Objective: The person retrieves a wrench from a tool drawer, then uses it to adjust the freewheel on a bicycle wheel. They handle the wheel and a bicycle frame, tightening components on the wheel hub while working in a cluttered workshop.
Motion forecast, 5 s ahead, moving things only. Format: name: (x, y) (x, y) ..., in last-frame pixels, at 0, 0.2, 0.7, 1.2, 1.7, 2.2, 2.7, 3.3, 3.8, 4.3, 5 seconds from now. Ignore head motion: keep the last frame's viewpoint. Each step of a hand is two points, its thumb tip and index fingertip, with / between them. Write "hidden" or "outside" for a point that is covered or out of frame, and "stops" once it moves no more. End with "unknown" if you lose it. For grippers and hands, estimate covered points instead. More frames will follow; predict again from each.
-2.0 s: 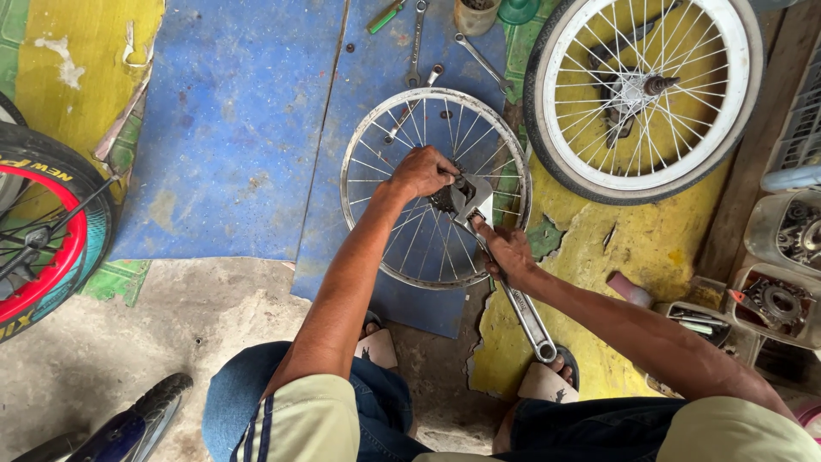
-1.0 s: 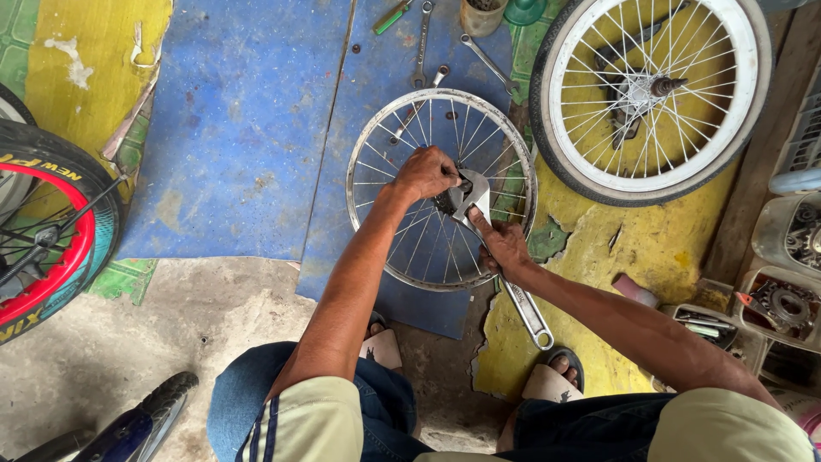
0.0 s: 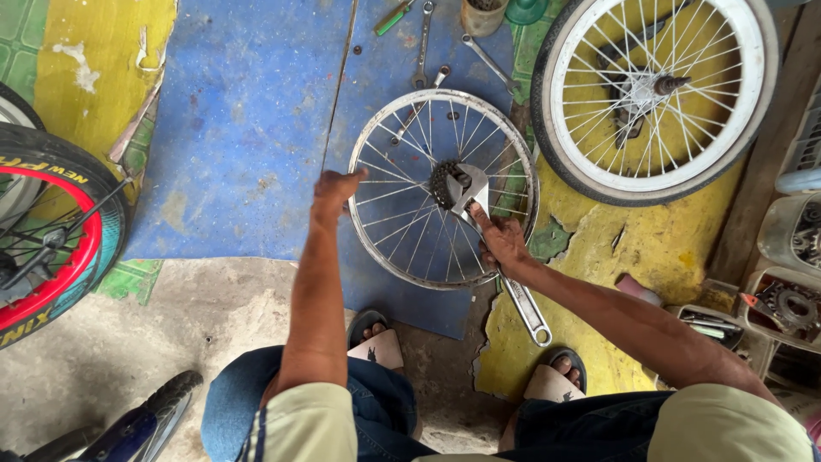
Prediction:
tireless spoked bicycle wheel with freewheel: (444, 190) (443, 186) (419, 141) (416, 122) (389, 119) (381, 106) (380, 105) (397, 116) (386, 117) stops
large adjustable wrench: (504, 259) (507, 254) (515, 250) (496, 219) (476, 194) (464, 164) (466, 159) (510, 186) (510, 186) (510, 186) (527, 229)
left hand: (369, 162)/(337, 171) (372, 172)/(360, 179) (450, 60)/(423, 59) (435, 36)/(398, 36) (374, 35)/(345, 19) (350, 26)/(332, 17) (366, 23)/(344, 8) (411, 30)/outside (378, 37)/(353, 2) (369, 37)/(348, 9) (376, 29)/(346, 7)
right hand: (474, 206)/(488, 232) (480, 200)/(486, 225) (497, 175)/(492, 213) (487, 153)/(475, 195) (446, 155)/(462, 188) (431, 157)/(445, 179) (446, 166)/(448, 173) (487, 188)/(507, 183) (446, 131)/(443, 135) (438, 132)/(439, 124) (507, 227)/(519, 214)

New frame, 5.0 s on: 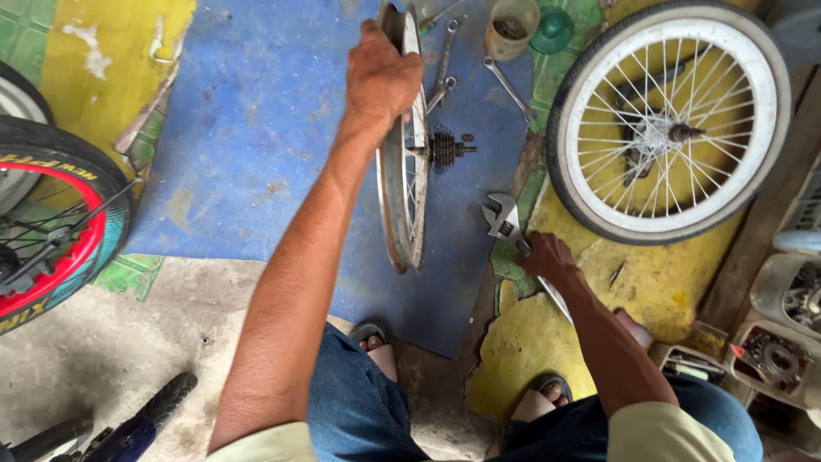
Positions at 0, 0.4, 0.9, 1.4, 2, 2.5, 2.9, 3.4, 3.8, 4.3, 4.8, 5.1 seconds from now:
tireless spoked bicycle wheel with freewheel: (404, 149) (411, 148) (424, 149) (427, 150) (433, 152) (432, 148) (413, 144) (408, 136) (391, 130) (401, 129) (402, 133) (393, 129)
large adjustable wrench: (534, 264) (543, 262) (575, 256) (556, 240) (538, 228) (525, 226) (512, 216) (493, 198) (471, 197) (476, 201) (468, 211) (463, 217)
left hand: (407, 61)/(378, 33) (418, 52)/(384, 30) (433, 45)/(398, 32) (434, 46)/(397, 33) (450, 54)/(404, 33) (439, 46)/(403, 33) (409, 33)/(380, 37) (405, 22)/(371, 37) (387, 36)/(368, 41) (407, 40)/(381, 41) (411, 58)/(386, 51) (411, 51)/(379, 51)
right hand: (511, 254)/(523, 242) (509, 235)/(518, 249) (549, 229)/(545, 229) (524, 201)/(534, 212) (516, 196)/(525, 205) (511, 199)/(515, 192) (485, 196)/(486, 187) (489, 196)/(476, 169) (472, 197)/(465, 162) (475, 201)/(472, 179) (468, 214)/(466, 190) (463, 217)/(467, 188)

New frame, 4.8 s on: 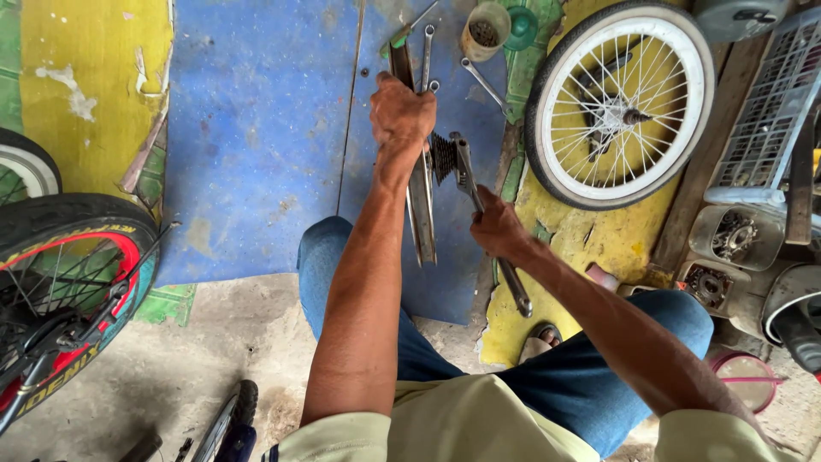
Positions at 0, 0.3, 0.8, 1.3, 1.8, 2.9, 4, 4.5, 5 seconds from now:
large adjustable wrench: (490, 226) (486, 231) (481, 239) (500, 238) (492, 226) (492, 225) (477, 227) (478, 216) (472, 215)
left hand: (423, 98)/(397, 90) (424, 93)/(392, 92) (417, 98)/(399, 92) (427, 104)/(402, 90) (417, 105)/(393, 92) (424, 94)/(390, 87) (422, 86)/(389, 81) (430, 102)/(387, 72) (421, 92)/(381, 63)
right hand: (478, 216)/(471, 195) (473, 218)/(471, 192) (470, 225)/(470, 193) (468, 224)/(496, 199) (484, 223)/(488, 225) (476, 231)/(492, 194) (476, 238)/(483, 232) (478, 228)/(481, 222) (458, 222)/(466, 221)

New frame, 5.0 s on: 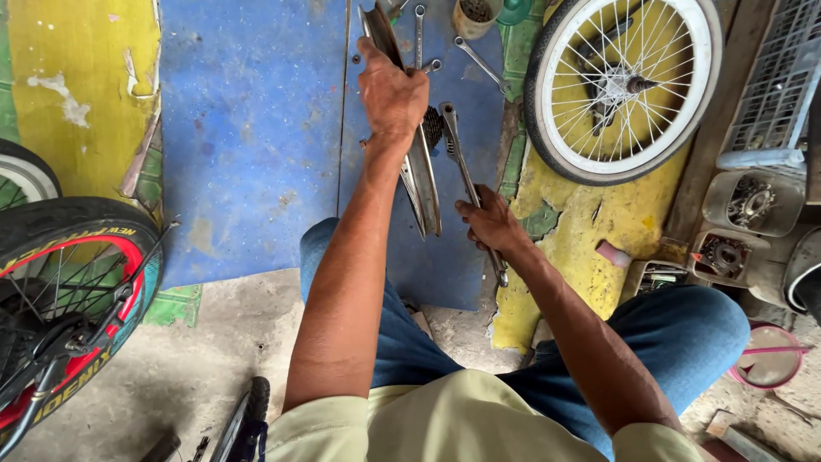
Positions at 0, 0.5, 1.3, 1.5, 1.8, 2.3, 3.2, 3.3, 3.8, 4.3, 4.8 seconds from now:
tireless spoked bicycle wheel with freewheel: (413, 135) (402, 134) (388, 145) (385, 145) (378, 149) (392, 148) (392, 146) (393, 144) (383, 140) stops
large adjustable wrench: (473, 196) (474, 195) (462, 204) (459, 207) (451, 209) (450, 206) (474, 194) (474, 193) (465, 192) stops
left hand: (413, 69)/(369, 42) (394, 67)/(352, 37) (364, 92)/(344, 64) (356, 94)/(340, 72) (345, 102)/(330, 78) (384, 100)/(341, 112) (371, 105)/(353, 109) (372, 103)/(354, 108) (356, 99)/(343, 98) (345, 102)/(333, 103) (353, 96)/(339, 100)
right hand: (460, 204)/(468, 203) (460, 194)/(463, 196) (450, 199)/(445, 197) (442, 203)/(440, 200) (434, 209)/(433, 204) (432, 200)/(433, 200) (458, 201)/(459, 197) (458, 200)/(458, 195) (446, 198)/(447, 194) stops

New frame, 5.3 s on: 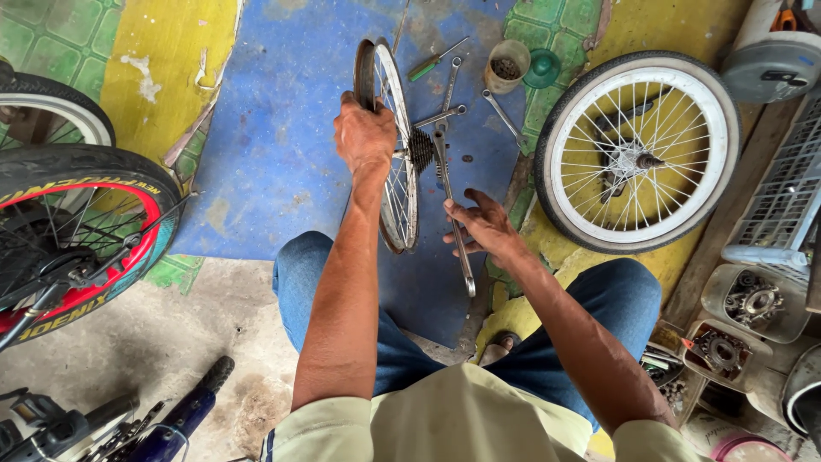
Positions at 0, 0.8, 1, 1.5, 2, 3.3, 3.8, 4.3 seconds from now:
left hand: (379, 105)/(365, 105) (396, 108)/(376, 102) (393, 108)/(373, 101) (393, 108)/(375, 102) (399, 110)/(382, 107) (383, 112)/(367, 108) stops
right hand: (447, 204)/(468, 193) (446, 202)/(448, 205) (446, 202)/(447, 203) (445, 186)/(447, 187) (443, 181)/(444, 186) (508, 154)/(469, 167) (455, 185)/(444, 195) (450, 187)/(437, 197)

